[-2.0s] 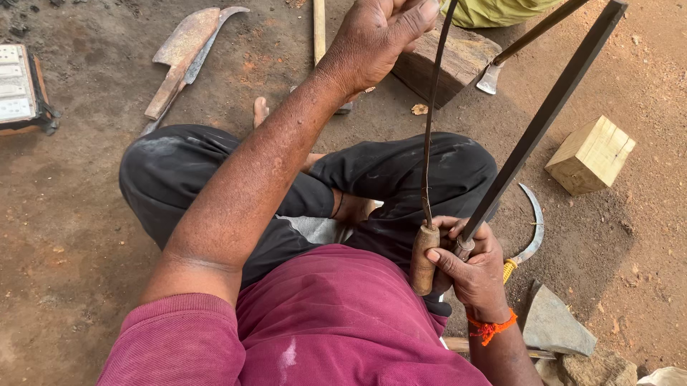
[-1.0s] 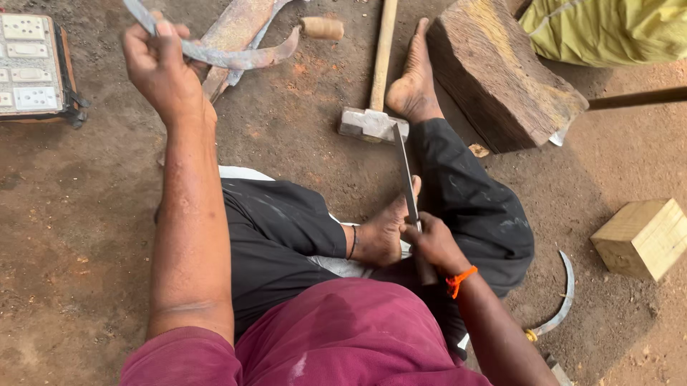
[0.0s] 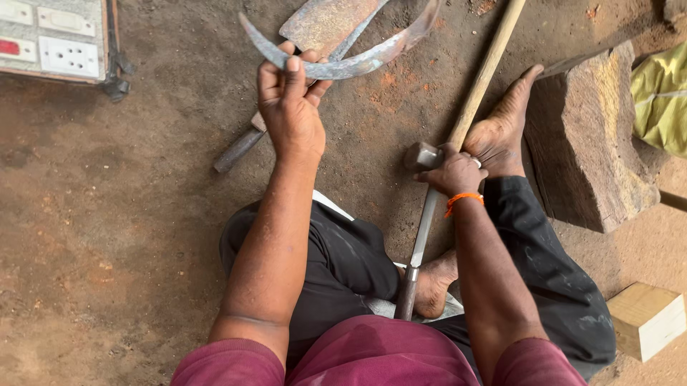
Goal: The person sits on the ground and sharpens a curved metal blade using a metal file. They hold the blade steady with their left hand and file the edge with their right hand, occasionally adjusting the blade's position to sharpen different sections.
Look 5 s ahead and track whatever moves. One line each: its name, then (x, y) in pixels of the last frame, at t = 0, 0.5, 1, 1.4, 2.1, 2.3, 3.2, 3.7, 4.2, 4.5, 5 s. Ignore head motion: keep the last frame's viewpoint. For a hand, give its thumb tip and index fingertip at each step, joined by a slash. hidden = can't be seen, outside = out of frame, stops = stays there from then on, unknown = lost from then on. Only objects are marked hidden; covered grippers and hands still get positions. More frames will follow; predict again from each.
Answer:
curved sickle with wooden handle: (363, 64) (418, 135) (419, 152) (420, 146) (418, 153) stops
flat metal file with dark handle: (422, 236) (422, 236) (496, 272) (505, 224) (439, 198) (438, 199) (440, 213) (452, 194) (455, 158) (447, 172) (448, 168)
sledgehammer with long wooden handle: (456, 137) (502, 106) stops
broad rusty cleaver: (325, 21) (325, 21) (325, 21) (325, 21) (325, 21) (336, 28) (282, 60) stops
grey hooked billhook: (350, 39) (350, 39) (350, 39) (350, 39) (350, 39) (340, 60) (301, 86) stops
left hand: (293, 64)/(291, 53) (375, 123)/(373, 115) (375, 172)/(374, 167) (379, 160)/(372, 163) (314, 112)/(294, 84) (290, 96)/(260, 68) unknown
right hand: (412, 183)/(438, 152) (399, 272)/(439, 239) (473, 321)/(495, 283) (477, 292)/(509, 250) (434, 250)/(450, 215) (433, 247)/(448, 218) (448, 252)/(442, 231) (462, 253)/(471, 222) (466, 213)/(472, 182) (459, 218)/(463, 189) (460, 219)/(463, 192)

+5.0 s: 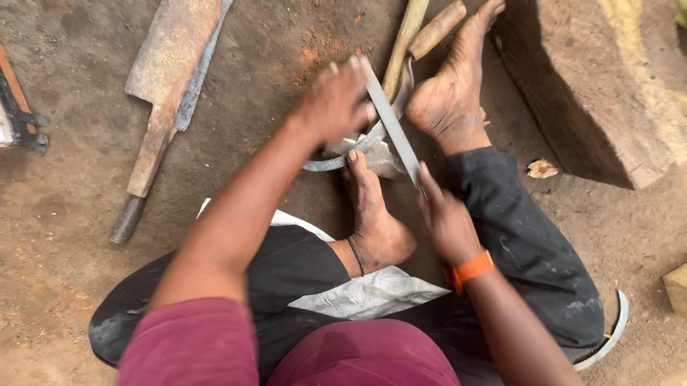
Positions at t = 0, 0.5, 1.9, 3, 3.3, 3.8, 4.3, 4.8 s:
flat metal file with dark handle: (400, 145) (390, 162) (409, 223) (404, 168) (412, 200) (406, 212) (406, 168) (386, 136)
left hand: (373, 112)/(368, 72) (358, 121)/(358, 92) (373, 178)/(364, 130) (363, 132)/(363, 105) (365, 144)/(366, 127) (363, 160)/(368, 131) (364, 129)/(369, 103) (366, 100)/(355, 68)
right hand: (420, 203)/(422, 171) (414, 225)/(416, 192) (419, 268)/(409, 225) (433, 232)/(423, 190) (438, 268)/(427, 215) (439, 270)/(425, 223) (442, 239)/(423, 194) (419, 206)/(407, 167)

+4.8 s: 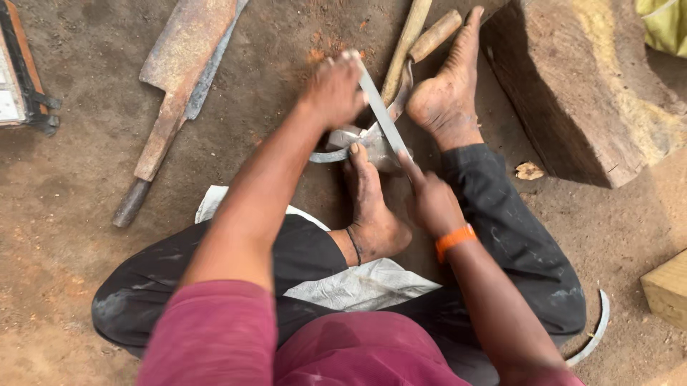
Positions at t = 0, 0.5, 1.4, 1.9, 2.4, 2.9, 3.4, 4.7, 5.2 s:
flat metal file with dark handle: (389, 131) (393, 126) (416, 190) (415, 189) (416, 190) (415, 195) (419, 186) (395, 117) (396, 127)
left hand: (370, 97)/(361, 67) (368, 104)/(362, 74) (370, 128)/(376, 107) (378, 144)/(377, 120) (386, 154)/(388, 125) (386, 156)/(383, 126) (374, 138)/(383, 118) (371, 90)/(364, 72) (366, 94)/(359, 83)
right hand: (419, 199)/(408, 160) (429, 199)/(416, 155) (433, 259)/(437, 219) (432, 245)/(434, 207) (431, 246)/(432, 204) (433, 253)/(436, 214) (446, 243)/(441, 200) (415, 202)/(415, 162) (413, 208)/(410, 166)

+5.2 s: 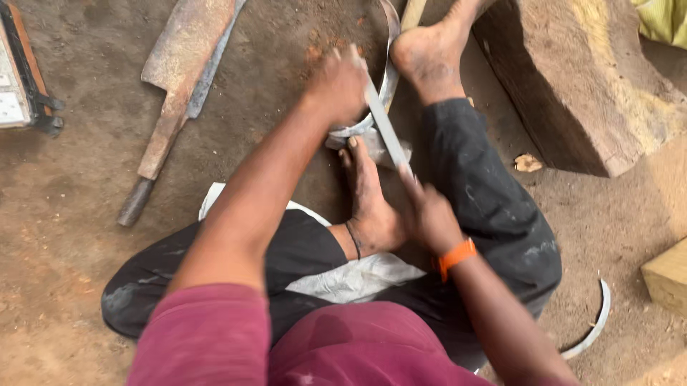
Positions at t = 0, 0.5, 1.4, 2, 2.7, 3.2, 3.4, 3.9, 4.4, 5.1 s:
curved sickle with wooden handle: (389, 86) (390, 100) (382, 98) (382, 98) (382, 98) (382, 98) (382, 98) (382, 98) (388, 100) (392, 100)
flat metal file with dark handle: (389, 136) (382, 136) (383, 132) (393, 181) (394, 173) (400, 172) (404, 166) (412, 185) (384, 146) (382, 174)
left hand: (359, 105)/(353, 95) (352, 130)/(353, 125) (355, 103)/(346, 89) (359, 141)/(355, 125) (367, 142)/(363, 110) (356, 141)/(365, 127) (357, 135)/(363, 126) (363, 144)/(363, 133) (351, 144)/(349, 131) (346, 127)/(346, 110)
right hand: (405, 213)/(402, 173) (408, 194)/(399, 158) (403, 204)/(397, 162) (410, 247)/(405, 207) (422, 234)/(410, 197) (445, 236)/(422, 195) (441, 237)/(422, 194) (444, 248)/(427, 201) (402, 214)/(404, 170) (397, 233)/(393, 193)

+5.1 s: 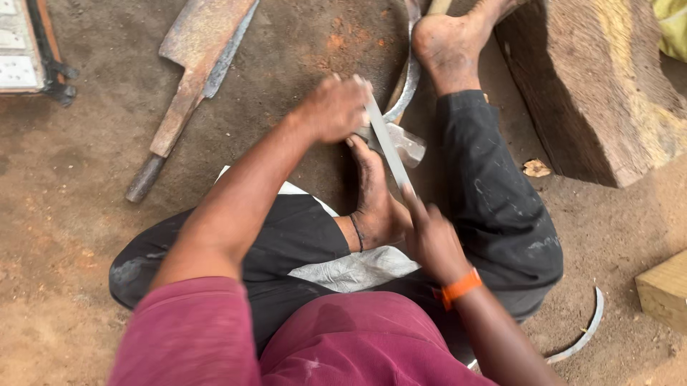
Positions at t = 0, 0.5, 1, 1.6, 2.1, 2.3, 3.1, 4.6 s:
curved sickle with wooden handle: (409, 86) (409, 86) (409, 86) (409, 86) (409, 86) (409, 86) (409, 86) (409, 72)
flat metal file with dark handle: (394, 163) (391, 161) (401, 159) (398, 119) (406, 144) (411, 172) (400, 139) (472, 191)
left hand: (360, 113)/(360, 96) (363, 121)/(363, 95) (376, 126)/(376, 92) (380, 82)/(373, 50) (373, 102)/(374, 90) (377, 125)/(375, 113) (372, 111)/(372, 87) (361, 111)/(364, 105)
right hand: (405, 222)/(405, 182) (415, 233)/(411, 195) (415, 224)/(412, 188) (415, 191)/(413, 152) (435, 217)/(428, 175) (427, 248)/(426, 203) (416, 210)/(414, 173) (474, 274)/(509, 223)

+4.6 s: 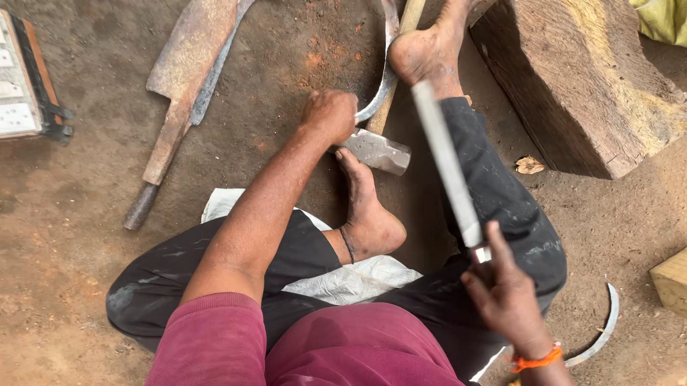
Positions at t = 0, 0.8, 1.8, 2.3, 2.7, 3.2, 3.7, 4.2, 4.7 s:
curved sickle with wooden handle: (386, 84) (383, 50) (394, 208) (388, 115) (417, 147) (479, 211) (438, 239) (458, 244) (456, 221)
flat metal file with dark handle: (456, 193) (656, 212) (671, 328) (565, 285) (429, 245) (421, 246) stops
left hand: (347, 125)/(349, 119) (341, 4)/outside (408, 256)/(385, 211) (371, 186)/(367, 139) (363, 245)/(366, 204) (364, 295)/(382, 258) (363, 283)/(363, 257) (372, 331)/(386, 297) (378, 328)/(384, 294)
right hand: (468, 278)/(498, 223) (552, 258)/(604, 224) (564, 309)/(623, 266) (500, 309)/(551, 276) (435, 295)/(451, 251) (609, 196)/(579, 145) (569, 206)/(535, 210) (680, 222)/(571, 221) (653, 188)/(588, 137)

